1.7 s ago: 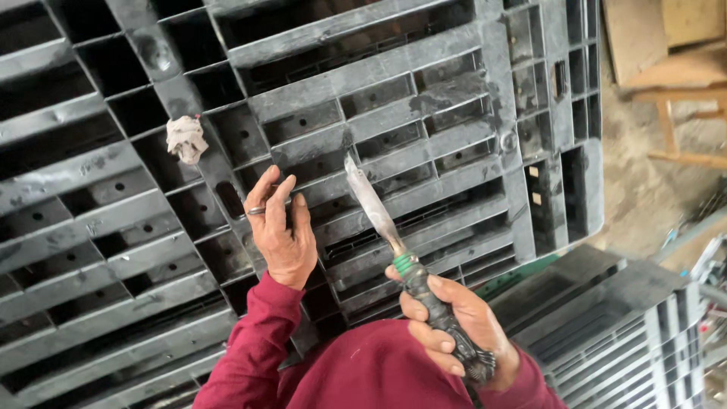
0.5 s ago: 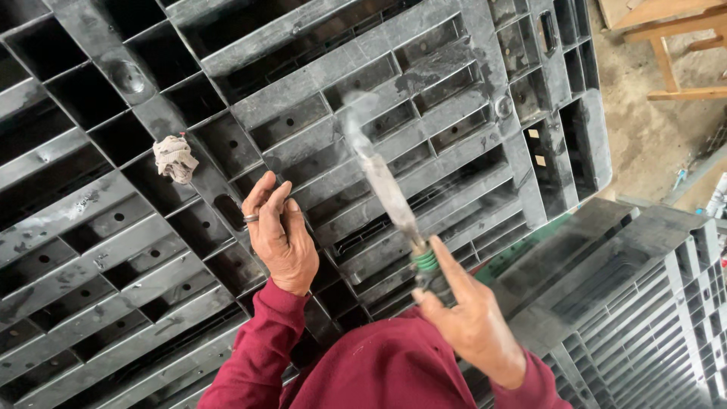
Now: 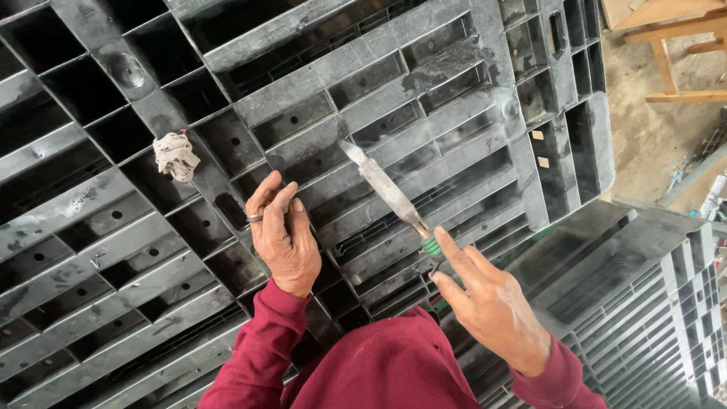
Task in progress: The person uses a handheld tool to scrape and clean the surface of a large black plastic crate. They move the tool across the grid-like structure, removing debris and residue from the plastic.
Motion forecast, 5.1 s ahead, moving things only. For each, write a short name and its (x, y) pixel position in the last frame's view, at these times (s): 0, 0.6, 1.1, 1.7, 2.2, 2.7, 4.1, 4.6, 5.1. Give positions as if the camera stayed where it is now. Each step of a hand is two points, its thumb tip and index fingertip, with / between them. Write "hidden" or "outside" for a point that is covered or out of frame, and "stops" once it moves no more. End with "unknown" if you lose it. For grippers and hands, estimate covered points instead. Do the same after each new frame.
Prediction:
soldering iron with green and black handle: (423, 232) (424, 221) (435, 190) (457, 181) (462, 190) (472, 202) (448, 220) (455, 239) (461, 241)
crumpled whitish rag: (176, 156) (176, 156) (170, 152) (268, 145) hidden hidden hidden hidden hidden
left hand: (294, 201)/(295, 186) (296, 200)/(297, 186) (209, 164)/(182, 132) (282, 166)/(262, 133) (355, 140)/(348, 126) (342, 243)/(343, 229) (535, 376)/(530, 368) outside/(558, 404) (396, 288)/(391, 279)
right hand: (435, 281)/(440, 227) (437, 269)/(439, 212) (460, 232)/(450, 175) (488, 223)/(475, 167) (472, 237)/(471, 189) (476, 254)/(461, 217) (479, 250)/(466, 231) (473, 291)/(465, 254) (481, 264)/(475, 231)

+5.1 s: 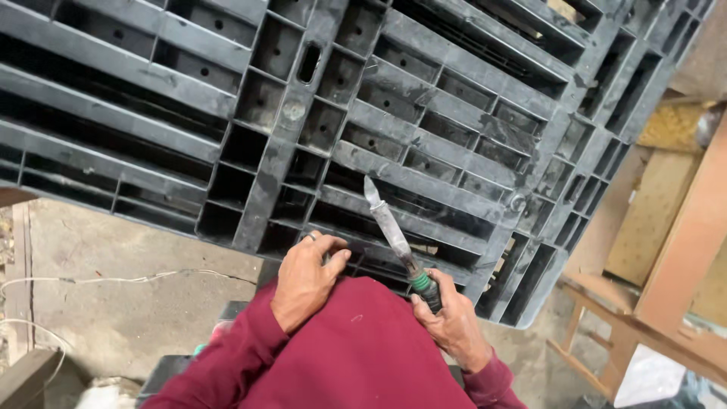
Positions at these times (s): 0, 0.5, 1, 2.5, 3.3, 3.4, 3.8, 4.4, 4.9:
soldering iron with green and black handle: (412, 268) (408, 257) (401, 252) (406, 244) stops
left hand: (347, 252)/(345, 246) (379, 279)/(376, 266) (384, 288)/(381, 268) (315, 126)/(296, 103) (313, 119)/(291, 97) stops
right hand: (413, 297)/(428, 268) (411, 284)/(421, 254) (405, 281)/(413, 251) (412, 270)/(418, 247) (413, 270)/(422, 246) (414, 270)/(423, 246) (414, 268)/(422, 244) (413, 269)/(417, 244) (412, 268)/(415, 244)

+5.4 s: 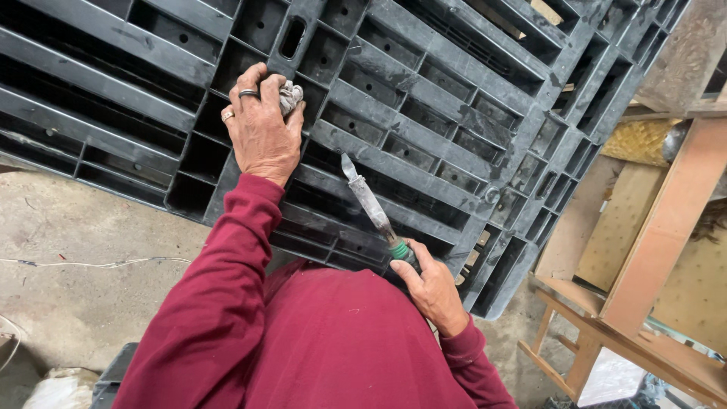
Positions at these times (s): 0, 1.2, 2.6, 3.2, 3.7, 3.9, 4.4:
soldering iron with green and black handle: (393, 240) (399, 243) (421, 227) (421, 227) (422, 226) (422, 225) (412, 229)
right hand: (395, 261)/(400, 239) (403, 267)/(409, 245) (428, 248)/(432, 219) (429, 248)/(433, 223) (430, 246)/(433, 222) (429, 246)/(432, 221) (421, 254)/(427, 225)

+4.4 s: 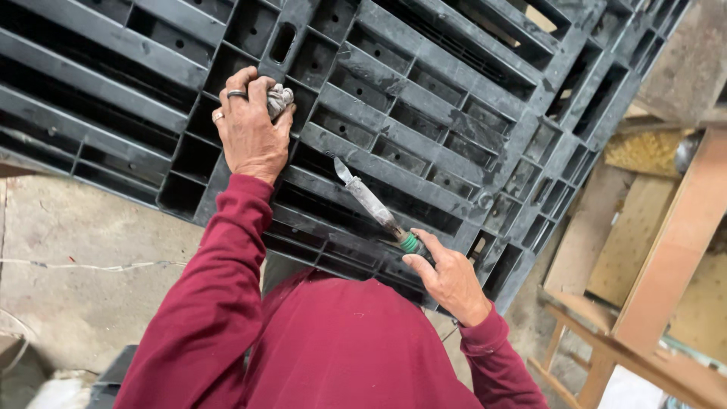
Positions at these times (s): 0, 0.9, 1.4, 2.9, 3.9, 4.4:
crumpled whitish rag: (277, 101) (277, 96) (277, 95) (278, 98) (278, 93) (312, 96)
left hand: (295, 110)/(271, 84) (293, 106)/(271, 79) (294, 106)/(271, 79) (294, 108)/(272, 83) (293, 106)/(274, 82) (319, 101)/(311, 85)
right hand: (408, 258)/(414, 229) (392, 261)/(400, 240) (392, 260)/(399, 241) (395, 268)/(404, 255) (410, 255)/(425, 241) (407, 255)/(422, 240)

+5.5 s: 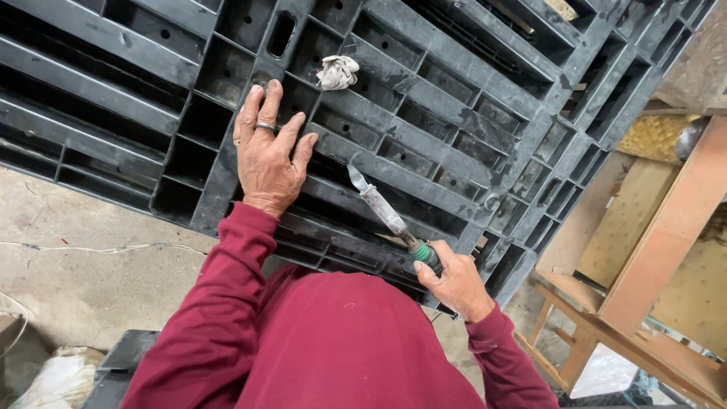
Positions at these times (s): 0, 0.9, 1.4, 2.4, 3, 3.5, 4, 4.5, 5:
soldering iron with green and black handle: (410, 241) (410, 244) (402, 256) (382, 261) (342, 257) (320, 259) (314, 255) (304, 242) (301, 234)
left hand: (313, 138)/(301, 119) (321, 145)/(307, 119) (322, 144)/(306, 119) (316, 141)/(302, 112) (323, 138)/(331, 107) (323, 134)/(328, 103) (322, 131)/(326, 99) (321, 125)/(329, 90) (313, 124)/(328, 85)
right hand: (418, 265)/(425, 247) (414, 265)/(426, 249) (405, 281)/(410, 269) (380, 284)/(389, 278) (333, 278)/(343, 278) (307, 285)/(304, 279) (302, 277)/(296, 275) (294, 263)/(303, 255) (291, 252)/(302, 246)

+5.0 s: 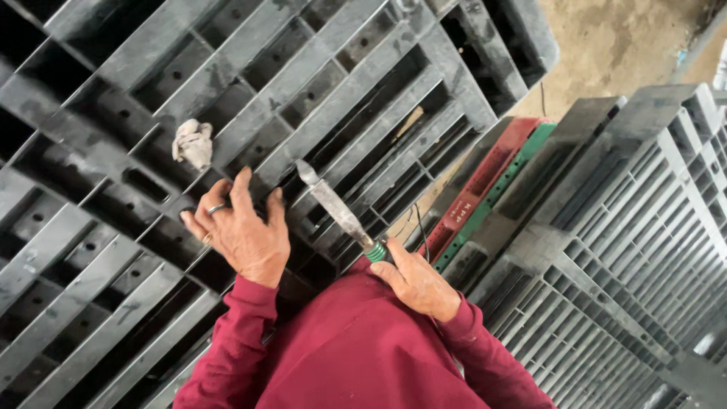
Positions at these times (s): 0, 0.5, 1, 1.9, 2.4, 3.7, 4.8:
soldering iron with green and black handle: (368, 243) (367, 243) (374, 248) (377, 244) (416, 242) (405, 218) (345, 237)
left hand: (279, 194)/(247, 171) (279, 193)/(247, 170) (285, 195)/(254, 171) (287, 196)/(255, 172) (287, 195)/(256, 172) (301, 179)/(270, 156) (260, 178)/(259, 162)
right hand: (376, 264)/(379, 243) (377, 265)/(379, 249) (381, 272)/(384, 263) (385, 267)/(393, 264) (402, 274)/(415, 246) (403, 253)/(391, 237) (368, 252)/(339, 269)

